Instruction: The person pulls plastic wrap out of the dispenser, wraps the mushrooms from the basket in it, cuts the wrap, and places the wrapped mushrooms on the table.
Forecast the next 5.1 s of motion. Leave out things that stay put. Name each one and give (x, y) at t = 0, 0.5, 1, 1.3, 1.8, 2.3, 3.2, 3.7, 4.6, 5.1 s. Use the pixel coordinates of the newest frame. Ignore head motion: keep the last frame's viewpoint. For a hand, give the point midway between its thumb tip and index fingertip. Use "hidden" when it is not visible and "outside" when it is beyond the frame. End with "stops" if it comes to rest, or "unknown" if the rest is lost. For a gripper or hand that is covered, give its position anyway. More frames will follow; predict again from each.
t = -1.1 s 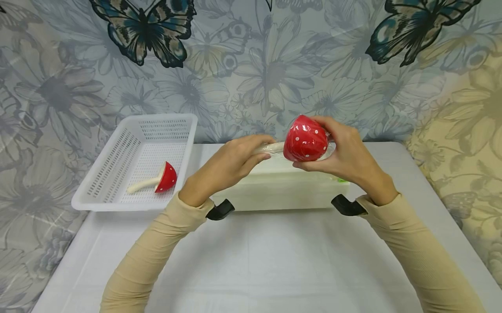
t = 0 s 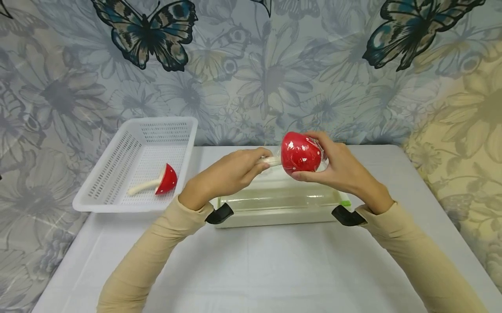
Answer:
large red-capped toy mushroom: (295, 155) (295, 170) (296, 182) (293, 183) (292, 181) (291, 184) (290, 171) (290, 168) (293, 157) (297, 150)
sheet of clear plastic wrap: (281, 169) (281, 181) (281, 188) (279, 188) (280, 189) (281, 191) (281, 181) (281, 179) (284, 170) (285, 166)
left hand: (277, 164) (279, 178) (281, 187) (281, 187) (281, 186) (278, 194) (275, 180) (275, 175) (277, 164) (278, 158)
right hand: (306, 155) (305, 170) (306, 190) (303, 187) (302, 182) (302, 184) (301, 168) (302, 164) (305, 154) (309, 145)

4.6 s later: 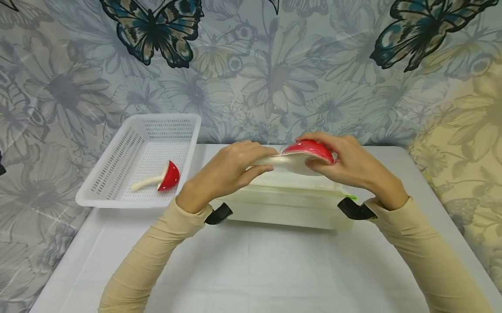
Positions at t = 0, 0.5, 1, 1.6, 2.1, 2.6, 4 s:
large red-capped toy mushroom: (299, 156) (303, 150) (304, 160) (304, 204) (304, 241) (295, 274) (284, 278)
white plastic wrap dispenser: (285, 197) (285, 197) (285, 196) (282, 193) (283, 204) stops
sheet of clear plastic wrap: (289, 170) (291, 166) (291, 176) (292, 209) (288, 237) (280, 259) (279, 267)
left hand: (282, 164) (283, 158) (285, 170) (282, 210) (280, 250) (275, 281) (265, 292)
right hand: (310, 154) (315, 145) (317, 157) (324, 203) (323, 242) (319, 279) (307, 285)

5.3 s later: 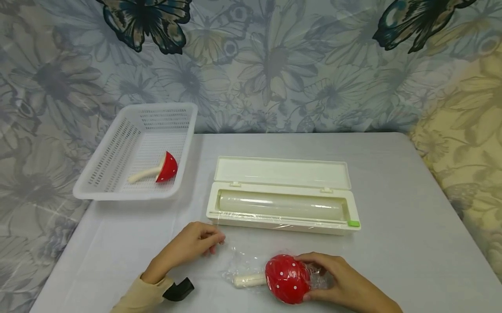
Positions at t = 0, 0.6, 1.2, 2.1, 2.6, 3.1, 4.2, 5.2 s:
left hand: (230, 243) (224, 238) (252, 225) (323, 217) (347, 221) (363, 229) (276, 220) (224, 216)
right hand: (304, 280) (309, 283) (348, 249) (354, 223) stops

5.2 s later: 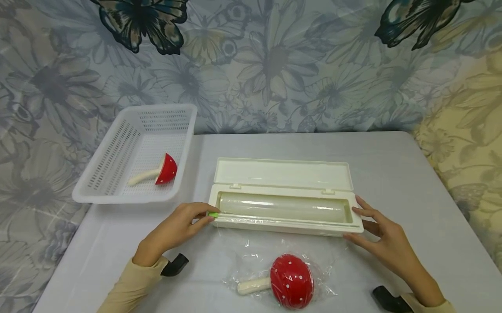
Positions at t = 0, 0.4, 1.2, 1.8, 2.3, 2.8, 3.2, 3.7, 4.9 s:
large red-capped toy mushroom: (285, 282) (285, 282) (285, 282) (285, 282) (285, 282) (298, 249) stops
white plastic wrap dispenser: (284, 199) (283, 196) (275, 175) stops
sheet of clear plastic wrap: (281, 265) (281, 265) (281, 265) (281, 265) (285, 241) (287, 231) (292, 232) (300, 242) (297, 246)
left hand: (224, 218) (224, 217) (220, 195) (244, 215) (239, 225) (243, 208) (251, 220) (271, 265) (284, 255)
right hand: (357, 227) (354, 221) (342, 195) (344, 205) (344, 206) (350, 201) (357, 209) (364, 245) (328, 237)

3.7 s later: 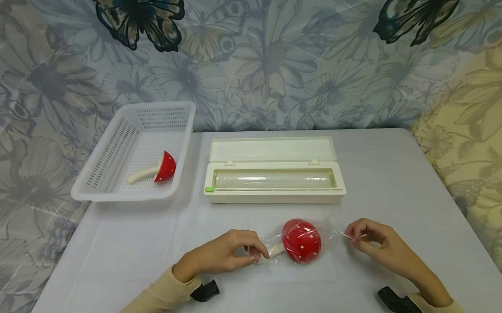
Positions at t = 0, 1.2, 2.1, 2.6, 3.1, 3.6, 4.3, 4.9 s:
large red-capped toy mushroom: (296, 243) (296, 243) (302, 238) (304, 235) (309, 232) (312, 234) (317, 234) (363, 219)
sheet of clear plastic wrap: (298, 238) (296, 244) (303, 240) (305, 236) (307, 232) (309, 234) (315, 234) (360, 219)
left hand: (270, 261) (283, 251) (289, 241) (287, 240) (283, 240) (284, 244) (285, 243) (259, 204)
right hand: (362, 241) (326, 234) (313, 236) (315, 234) (323, 231) (326, 232) (333, 239) (380, 225)

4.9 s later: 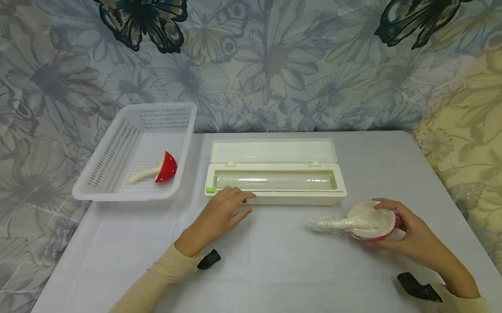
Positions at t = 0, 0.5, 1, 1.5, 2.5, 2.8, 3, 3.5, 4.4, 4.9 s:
large red-capped toy mushroom: (363, 221) (387, 204) (399, 190) (401, 188) (403, 193) stops
sheet of clear plastic wrap: (361, 221) (384, 204) (396, 190) (399, 188) (402, 193) stops
left hand: (260, 205) (241, 183) (247, 183) (240, 179) (240, 178) (239, 178) (237, 179) (235, 177) (279, 186) (278, 180)
right hand: (381, 227) (404, 208) (411, 192) (413, 190) (322, 186) (325, 186) (329, 184) (334, 182) (333, 177) (334, 176)

